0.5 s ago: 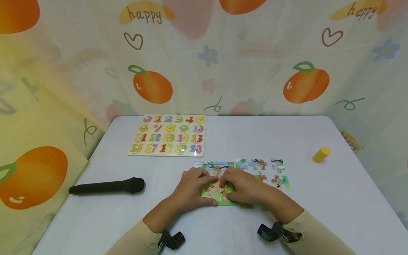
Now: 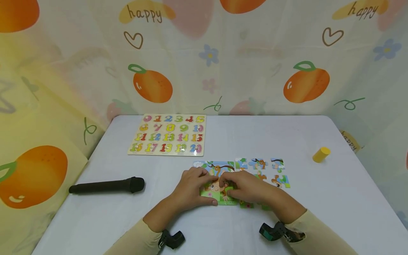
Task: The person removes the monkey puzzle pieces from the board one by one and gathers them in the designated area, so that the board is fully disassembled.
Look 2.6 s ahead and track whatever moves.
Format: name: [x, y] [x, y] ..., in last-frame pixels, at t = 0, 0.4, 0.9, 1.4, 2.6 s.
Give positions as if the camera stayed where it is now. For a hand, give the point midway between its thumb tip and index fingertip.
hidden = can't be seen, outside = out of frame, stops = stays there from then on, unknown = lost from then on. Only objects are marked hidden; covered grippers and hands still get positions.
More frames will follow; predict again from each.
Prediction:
green jigsaw piece with monkey body: [226, 193] [230, 193] [243, 193] [259, 196] [291, 202]
right hand: [221, 190] [224, 188] [237, 189] [253, 191] [283, 196]

